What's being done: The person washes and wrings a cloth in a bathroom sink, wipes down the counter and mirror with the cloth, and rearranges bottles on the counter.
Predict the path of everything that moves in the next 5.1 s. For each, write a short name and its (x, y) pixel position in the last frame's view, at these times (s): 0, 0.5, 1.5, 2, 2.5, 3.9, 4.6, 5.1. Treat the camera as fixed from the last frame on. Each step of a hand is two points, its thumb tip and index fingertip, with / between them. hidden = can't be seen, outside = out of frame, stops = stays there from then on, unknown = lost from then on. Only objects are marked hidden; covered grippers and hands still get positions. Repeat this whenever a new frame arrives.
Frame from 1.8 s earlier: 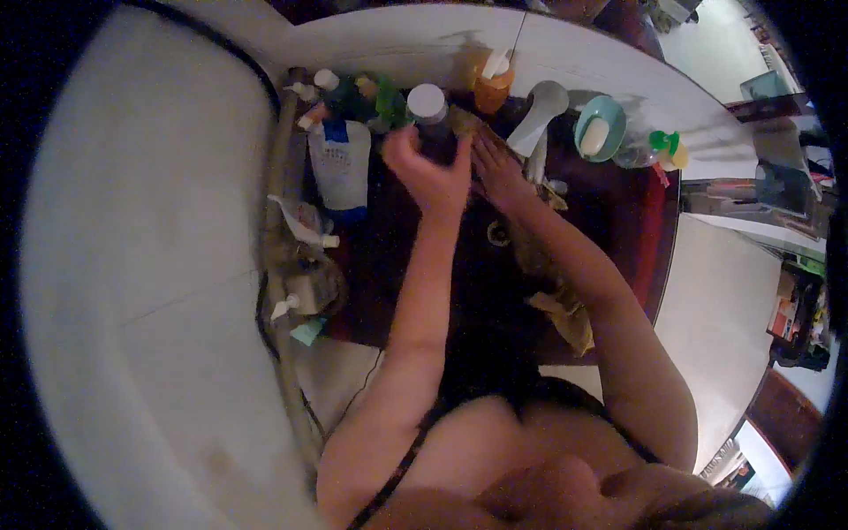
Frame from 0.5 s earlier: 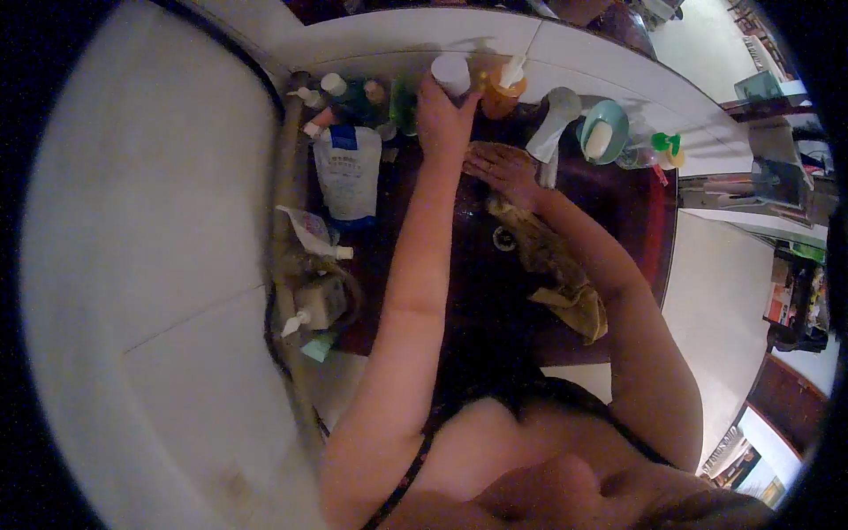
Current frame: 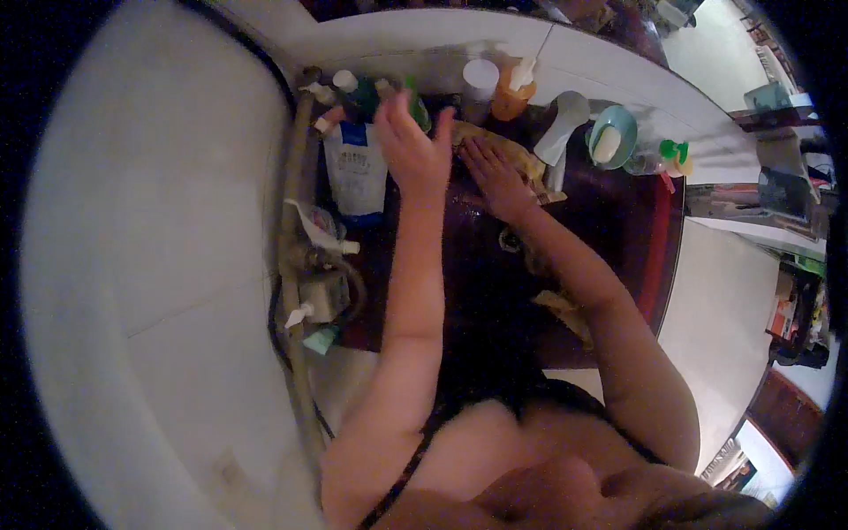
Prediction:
yellow cloth: (519, 166) (496, 153) (500, 191) (493, 194) (492, 188) (428, 209) (420, 230) (490, 248)
bright green tube: (416, 106) (428, 210) (434, 80) (433, 93) stops
white and blue refill pouch: (355, 170) (355, 170) (355, 170) (355, 169) (428, 261) (437, 307) (423, 309) (315, 164)
left hand: (454, 112)/(403, 88) (412, 224)/(400, 214) (428, 92)/(415, 94) (383, 159)/(343, 147) (425, 279)/(421, 265) (430, 325)/(430, 307) (423, 327)/(419, 312) (338, 164)/(319, 160)
right hand: (472, 184)/(462, 150) (418, 150)/(423, 107) (470, 203)/(452, 185) (470, 185)/(457, 164) (427, 160)/(413, 144) (342, 182)/(318, 160) (367, 222)/(348, 209) (413, 177)/(398, 159)

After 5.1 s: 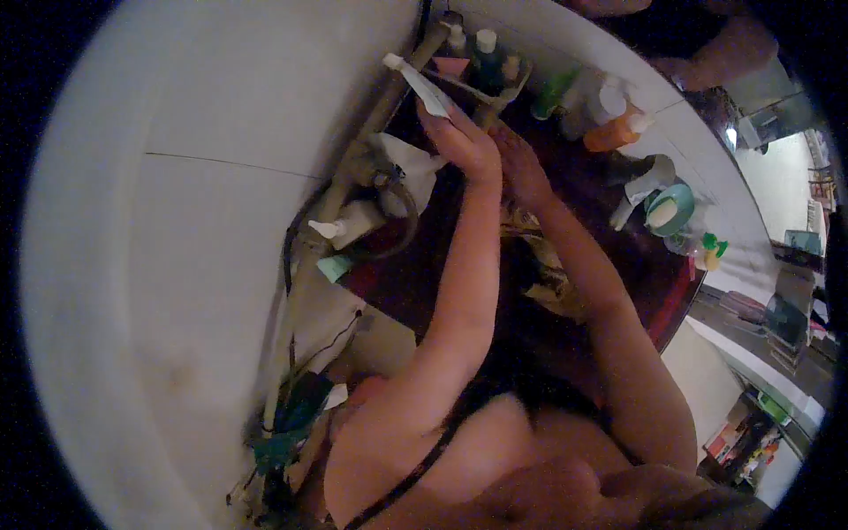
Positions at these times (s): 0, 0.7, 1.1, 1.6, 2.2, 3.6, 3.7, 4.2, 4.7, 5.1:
yellow cloth: (533, 252) (531, 240) (490, 172) (520, 229) (500, 226) (494, 255) (484, 252) (429, 252) (509, 315) (567, 329)
white and blue refill pouch: (427, 93) (449, 88) stops
white spouted refill pouch: (411, 170) (426, 178) (445, 128) (452, 134) (432, 128) stops
square bottle with white pump: (354, 223) (354, 223) (354, 223) (354, 223) (352, 223) (378, 194) stops
left hand: (454, 104)/(433, 92) (430, 175)/(427, 163) (424, 117)/(427, 103) (455, 112)/(453, 108) (331, 238)/(326, 225) (354, 306)/(348, 297) (373, 333)/(368, 330) (392, 370)/(388, 367) (432, 424)/(429, 421) (447, 445)/(442, 441)
right hand: (494, 156)/(488, 133) (490, 187)/(480, 154) (401, 148)/(390, 124) (406, 215)/(391, 198) (407, 210)/(392, 189) (401, 275)/(376, 258) (390, 254)/(363, 240) (354, 295)/(324, 285) (463, 374)/(462, 365) (562, 409)/(555, 401)

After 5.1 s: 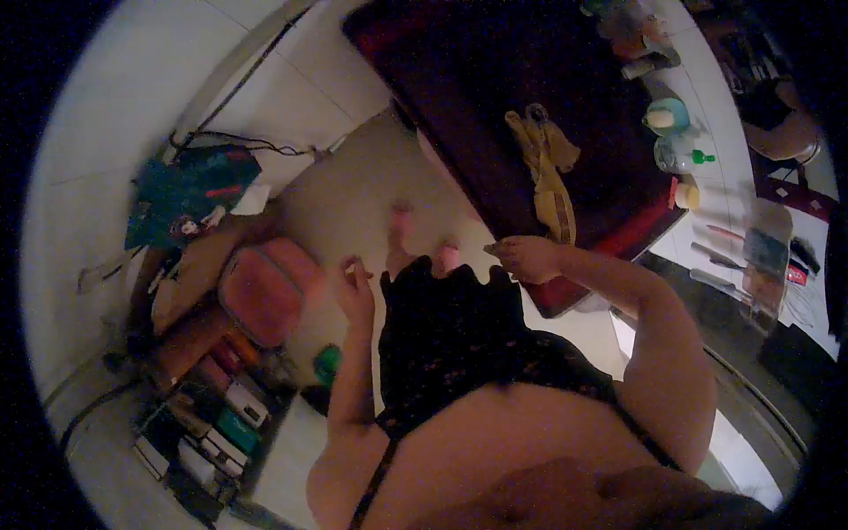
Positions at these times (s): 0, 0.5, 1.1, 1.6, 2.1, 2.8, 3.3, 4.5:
yellow cloth: (549, 172) (563, 211) (544, 187) (544, 191) (543, 194) (557, 175) (558, 168) (572, 117)
small mint green tube: (337, 143) (337, 143) (337, 143) (340, 140) (351, 150) outside outside outside
left hand: (358, 265)/(353, 258) (360, 274)/(359, 268) (345, 206)/(343, 199) (357, 157)/(353, 153) (352, 159)/(350, 152) outside outside (559, 89)/(556, 98)
right hand: (512, 277)/(506, 266) (553, 319)/(548, 312) (513, 147)/(530, 127) (486, 170)/(498, 161) (506, 172)/(520, 165) (509, 147)/(520, 145) (555, 167)/(573, 157) (603, 98)/(594, 96)

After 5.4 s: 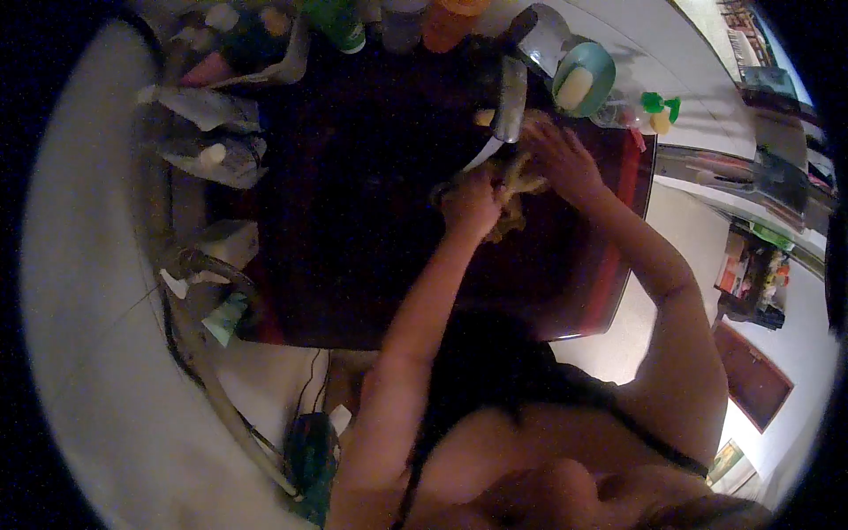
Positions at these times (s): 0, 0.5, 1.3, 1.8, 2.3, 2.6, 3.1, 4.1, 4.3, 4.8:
yellow cloth: (510, 185) (462, 181) (436, 197) (422, 169) (435, 220) (422, 186) (472, 201) (461, 193) (475, 201) (473, 191)
left hand: (498, 186)/(489, 177) (478, 208)/(469, 198) (412, 222)/(410, 209) (378, 260)/(377, 250) (357, 272)/(355, 265) (365, 268)/(364, 260) (376, 266)/(374, 259) stops
right hand: (534, 163)/(519, 137) (445, 158)/(417, 140) (392, 177)/(378, 165) (378, 169)/(365, 142) (393, 244)/(373, 216) (395, 185)/(383, 160) (441, 177)/(423, 170) (421, 219)/(405, 191) (447, 239)/(430, 215) (432, 209)/(422, 190)

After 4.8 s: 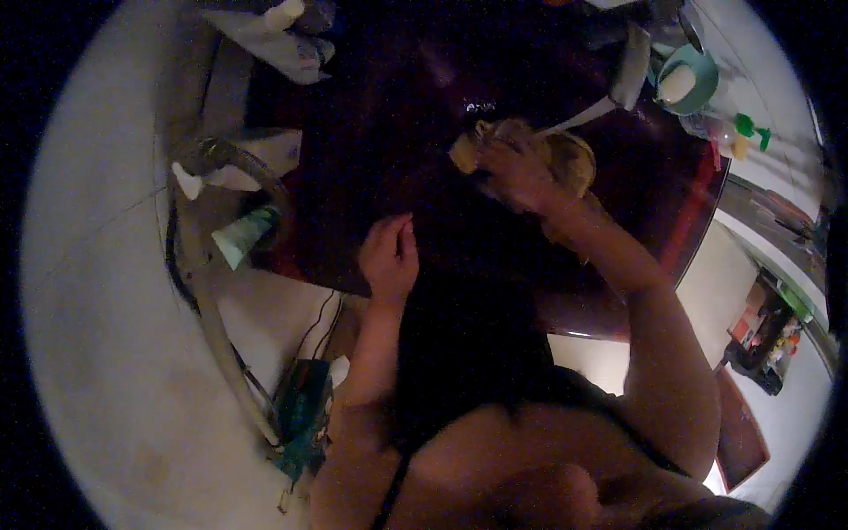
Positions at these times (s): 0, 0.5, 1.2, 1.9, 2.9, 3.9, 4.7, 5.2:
yellow cloth: (537, 166) (572, 187) (484, 193) (533, 221) (563, 186) (560, 182) (566, 200) (589, 202)
left hand: (408, 224)/(408, 216) (426, 212)/(426, 204) (402, 244)/(399, 230) (382, 257)/(381, 245) (383, 257)/(382, 245) (383, 258)/(383, 247) (384, 258)/(383, 245) (546, 225)/(561, 200)
right hand: (486, 174)/(478, 152) (576, 173)/(568, 143) (443, 202)/(427, 156) (493, 233)/(490, 197) (500, 161)/(501, 138) (520, 169)/(515, 159) (556, 190)/(565, 167) (610, 265)/(613, 238)

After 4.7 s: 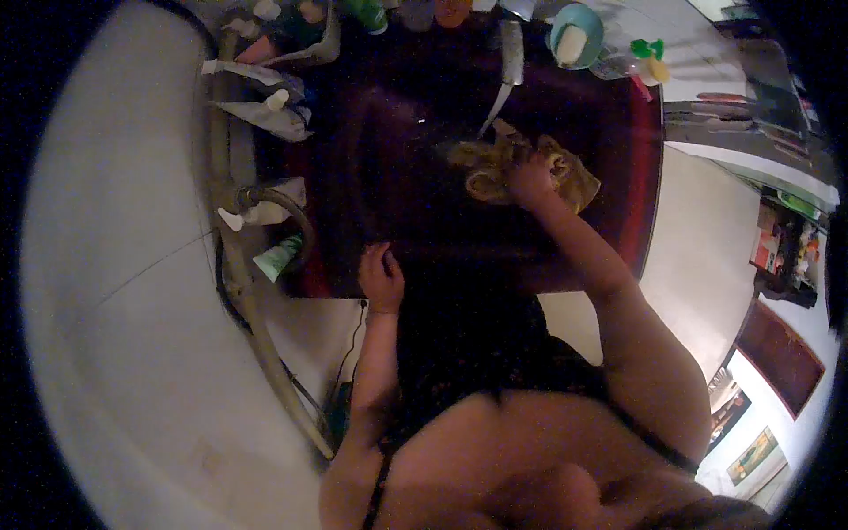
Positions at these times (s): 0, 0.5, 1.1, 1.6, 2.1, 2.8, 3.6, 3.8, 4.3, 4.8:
yellow cloth: (523, 172) (535, 165) (489, 163) (494, 160) (492, 170) (479, 159) (470, 181) (488, 169) (469, 168) (401, 161)
left hand: (387, 252)/(384, 243) (501, 192)/(505, 168) (476, 175)/(466, 162) (569, 165)/(570, 130) (540, 205)/(564, 175) (510, 159)/(514, 125) (534, 213)/(532, 180) (565, 191)/(563, 149) (531, 176)/(531, 143) (445, 190)/(442, 168)
right hand: (512, 167)/(514, 146) (577, 213)/(572, 188) (520, 158)/(517, 142) (612, 200)/(614, 176) (606, 202)/(613, 177) (616, 207)/(623, 181) (619, 206)/(628, 180) (620, 210)/(630, 182) (626, 206)/(634, 180) (617, 201)/(625, 176)

